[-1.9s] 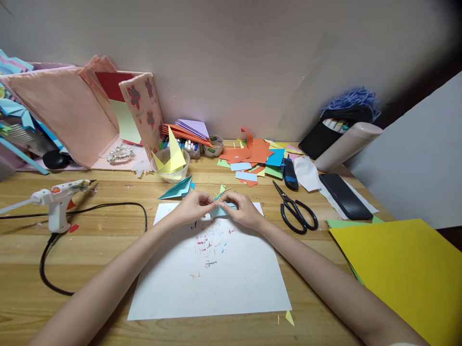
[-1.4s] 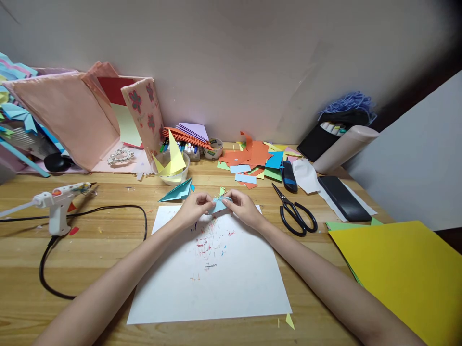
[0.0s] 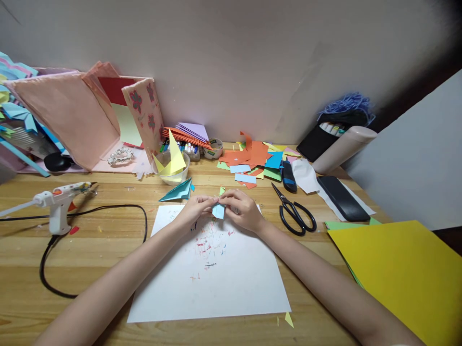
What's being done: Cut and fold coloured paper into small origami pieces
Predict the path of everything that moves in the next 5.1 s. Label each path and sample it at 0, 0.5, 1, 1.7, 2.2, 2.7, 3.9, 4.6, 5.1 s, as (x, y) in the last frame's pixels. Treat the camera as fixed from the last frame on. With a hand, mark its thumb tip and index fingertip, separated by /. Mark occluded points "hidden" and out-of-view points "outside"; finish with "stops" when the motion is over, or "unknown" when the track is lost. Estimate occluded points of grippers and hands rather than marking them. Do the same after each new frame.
small light blue folded paper piece: (218, 210) (218, 212) (217, 212) (218, 203) (222, 207) (222, 201) (219, 204) (221, 208) (222, 211)
left hand: (219, 199)/(221, 207) (223, 202)/(222, 207) (223, 204)/(221, 207) (225, 206)/(221, 207) (225, 212)/(224, 213) (223, 200)/(221, 203) (222, 202)/(217, 205) (225, 207)/(220, 211) (225, 209)/(221, 215)
right hand: (227, 207)/(217, 205) (224, 201)/(225, 203) (224, 202)/(225, 205) (225, 200)/(228, 203) (224, 203)/(222, 200) (229, 200)/(219, 193) (224, 201)/(221, 205) stops

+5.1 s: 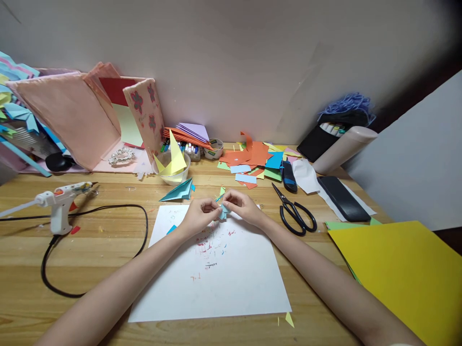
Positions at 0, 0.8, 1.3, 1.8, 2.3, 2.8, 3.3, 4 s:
small light blue folded paper piece: (223, 211) (221, 209) (215, 203) (218, 199) (218, 205) (227, 186) (221, 197) (208, 183)
left hand: (225, 209)/(222, 214) (223, 202)/(219, 209) (218, 194)/(221, 206) (222, 201)/(222, 207) (223, 206)/(220, 215) (211, 195)/(212, 193) (210, 197)/(212, 196) (212, 201)/(218, 202)
right hand: (224, 203)/(224, 205) (223, 206)/(228, 213) (226, 202)/(224, 204) (224, 201)/(226, 202) (224, 203)/(227, 206) (232, 188)/(235, 189) (227, 194)/(229, 202) (227, 196)/(219, 197)

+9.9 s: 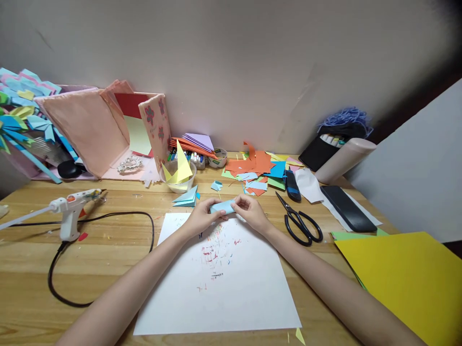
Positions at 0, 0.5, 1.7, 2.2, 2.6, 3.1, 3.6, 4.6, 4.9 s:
left hand: (229, 211)/(227, 207) (226, 211)/(226, 209) (223, 206)/(222, 206) stops

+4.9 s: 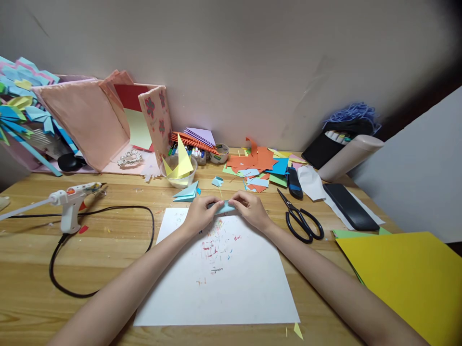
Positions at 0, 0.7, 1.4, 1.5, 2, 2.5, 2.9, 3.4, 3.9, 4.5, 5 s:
light blue paper rectangle: (224, 207) (230, 201) (228, 201) (226, 200) (221, 198) (223, 200) (222, 200) (222, 202) (224, 204) (231, 195) (227, 199)
left hand: (223, 202)/(224, 208) (222, 203)/(221, 208) (221, 200)/(222, 207) (222, 200)/(222, 206) (220, 195)/(222, 200) (223, 198)/(225, 203) (222, 196)/(224, 202) (230, 209)/(223, 206) (227, 211)/(224, 216) (223, 200)/(219, 203) (226, 200)/(221, 206)
right hand: (231, 202)/(232, 206) (223, 209)/(226, 209) (224, 209)/(223, 208) (224, 207)/(225, 208) (234, 194)/(235, 197) (228, 202)/(233, 204) (238, 192)/(240, 195) (230, 199)/(235, 204) (227, 205)/(239, 213) (233, 197)/(236, 204) (228, 200)/(233, 205)

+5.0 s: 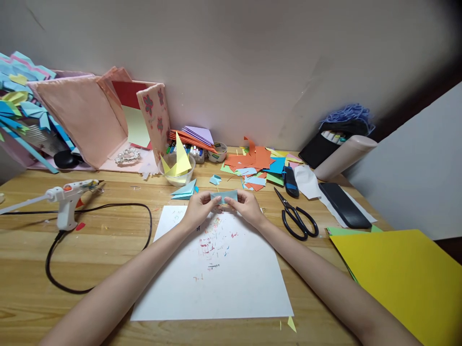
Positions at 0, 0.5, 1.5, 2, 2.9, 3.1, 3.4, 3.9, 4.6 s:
left hand: (223, 197)/(218, 204) (225, 202)/(224, 209) (225, 202)/(222, 210) (223, 206)/(221, 212) (219, 202)/(220, 203) (219, 204)/(221, 204) (219, 201)/(216, 205) (216, 196)/(216, 201) (215, 190)/(215, 184)
right hand: (225, 198)/(230, 202) (225, 199)/(229, 202) (233, 193)/(233, 196) (226, 200)/(227, 201) (227, 200)/(230, 204) (228, 199)/(232, 204) (227, 200)/(231, 205) (228, 194)/(231, 206) (226, 207)/(215, 191)

